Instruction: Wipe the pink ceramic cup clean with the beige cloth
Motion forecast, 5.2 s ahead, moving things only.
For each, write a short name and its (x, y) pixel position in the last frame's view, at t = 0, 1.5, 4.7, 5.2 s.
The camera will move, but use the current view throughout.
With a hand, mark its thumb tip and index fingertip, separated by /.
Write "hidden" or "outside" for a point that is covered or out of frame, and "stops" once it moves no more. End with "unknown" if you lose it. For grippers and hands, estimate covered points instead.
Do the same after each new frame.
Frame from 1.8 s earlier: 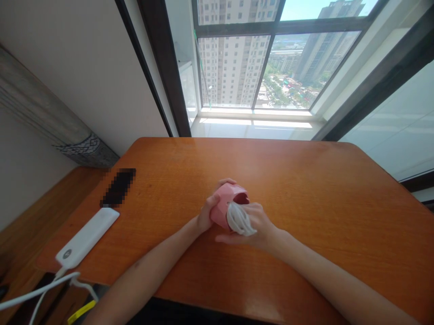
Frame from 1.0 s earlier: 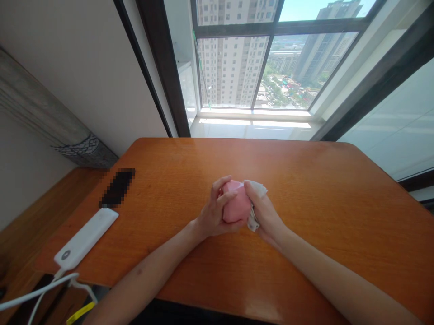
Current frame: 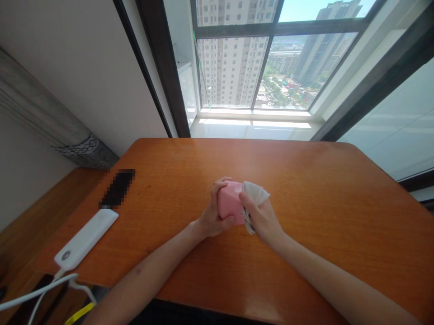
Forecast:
left hand: (236, 220)/(228, 184) (219, 196)/(225, 173) (211, 245)/(215, 229) (234, 235)/(239, 217)
right hand: (235, 194)/(237, 198) (228, 201)/(237, 204) (232, 198)/(238, 198) (237, 189)/(231, 194)

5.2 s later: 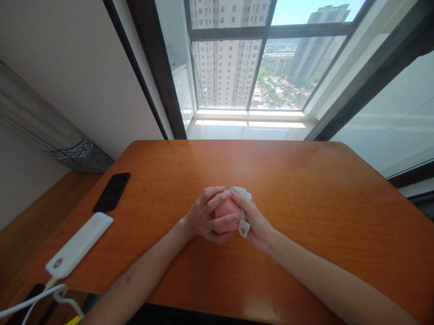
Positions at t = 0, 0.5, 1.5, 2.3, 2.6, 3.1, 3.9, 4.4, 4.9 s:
pink ceramic cup: (227, 211) (219, 215) (221, 211) (224, 208) (222, 203) (221, 207) (225, 207) (220, 212) (229, 210)
beige cloth: (243, 204) (229, 237) (228, 229) (235, 222) (238, 216) (244, 205) (245, 199) (233, 229) (246, 201)
left hand: (230, 236)/(234, 218) (211, 196)/(230, 192) (211, 189)/(233, 191) (215, 207)/(227, 188) (208, 201)/(222, 181) (227, 229)/(218, 186) (234, 234)/(217, 190) (207, 195)/(233, 196) (233, 236)/(229, 202)
right hand: (231, 191)/(226, 196) (210, 244)/(225, 243) (211, 241)/(224, 237) (214, 241)/(229, 234) (220, 219)/(231, 225) (232, 210)/(229, 210) (232, 191)/(232, 197) (214, 237)/(227, 238) (233, 191)/(232, 197)

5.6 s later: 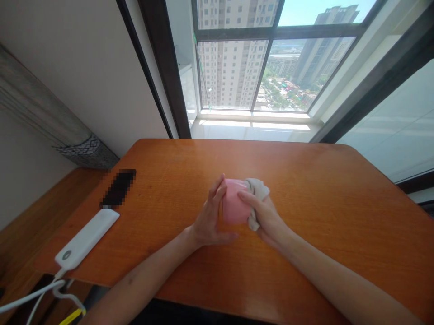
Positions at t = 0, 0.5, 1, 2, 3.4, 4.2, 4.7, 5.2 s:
pink ceramic cup: (237, 200) (226, 210) (236, 206) (235, 205) (224, 210) (228, 214) (225, 209) hidden
beige cloth: (257, 195) (240, 224) (254, 200) (255, 200) (238, 227) (248, 197) (233, 197) (222, 205)
left hand: (237, 236)/(225, 185) (217, 199)/(234, 191) (243, 241)/(227, 188) (243, 233)/(224, 187) (213, 195)/(232, 191) (220, 199)/(233, 189) (238, 215)/(234, 193) (231, 209)/(229, 195)
right hand: (235, 194)/(239, 196) (219, 243)/(234, 234) (236, 191)/(236, 194) (241, 185)/(240, 194) (237, 238)/(240, 245) (254, 206)/(237, 183) (238, 200)/(231, 181) (230, 209)/(221, 188)

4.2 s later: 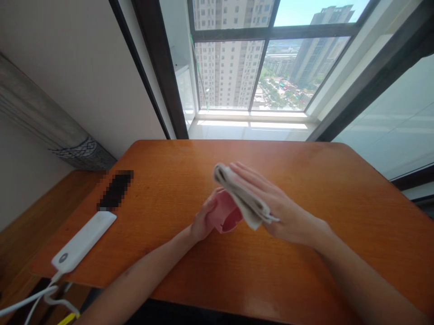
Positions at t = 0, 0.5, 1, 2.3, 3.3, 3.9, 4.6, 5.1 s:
pink ceramic cup: (224, 213) (222, 209) hidden hidden (214, 206) (220, 201) (215, 202) (212, 202)
beige cloth: (243, 197) (230, 197) (218, 205) (220, 206) (227, 213) (233, 208) (221, 208) (222, 214)
left hand: (216, 199)/(230, 189) (235, 214)/(230, 193) (228, 209)/(226, 195) (215, 194)/(217, 193) (221, 208)/(218, 198) (221, 202)/(219, 190) unknown
right hand: (249, 205)/(232, 183) (234, 200)/(227, 181) (226, 209)/(217, 188) (219, 227)/(223, 193) (225, 225)/(223, 199) (233, 213)/(231, 198) (226, 218)/(219, 203) (226, 222)/(212, 211)

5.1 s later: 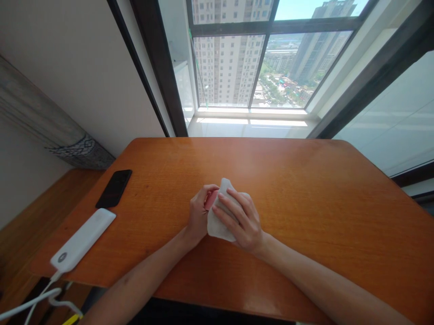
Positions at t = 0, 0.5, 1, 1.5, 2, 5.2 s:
pink ceramic cup: (212, 200) (213, 191) (213, 191) (225, 201) (219, 215) hidden
beige cloth: (222, 212) (224, 207) (233, 192) (248, 164) (228, 193) (214, 201)
left hand: (221, 199)/(220, 193) (215, 190)/(214, 188) (209, 190)/(202, 183) (219, 193)/(217, 188) (220, 191)/(221, 189) (214, 192)/(219, 189)
right hand: (226, 220)/(213, 209) (223, 223)/(216, 205) (233, 203)/(231, 190) (275, 173)/(263, 146) (233, 223)/(234, 196) (221, 218)/(215, 195)

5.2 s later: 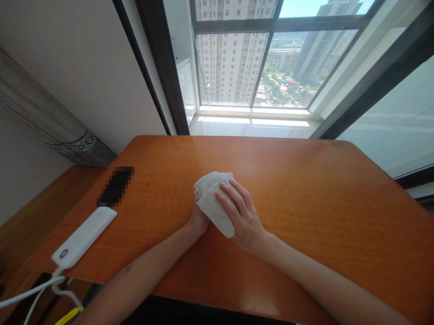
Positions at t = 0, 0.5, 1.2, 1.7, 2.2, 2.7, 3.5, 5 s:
pink ceramic cup: hidden hidden (220, 219) (226, 215) (225, 213) (222, 210) (231, 205) (226, 213)
beige cloth: (216, 200) (230, 210) (222, 202) (228, 198) (228, 196) (225, 193) (239, 188) (231, 192)
left hand: (216, 191)/(220, 188) (225, 203)/(224, 195) (223, 194)/(226, 190) (228, 194)/(228, 188) (225, 192)/(225, 187) (221, 190)/(222, 186) (227, 198)/(225, 189) (225, 197)/(219, 185)
right hand: (223, 217)/(217, 194) (232, 224)/(218, 199) (231, 218)/(227, 194) (239, 212)/(235, 190) (239, 209)/(236, 188) (237, 207)/(234, 187) (244, 197)/(242, 179) (238, 201)/(226, 185)

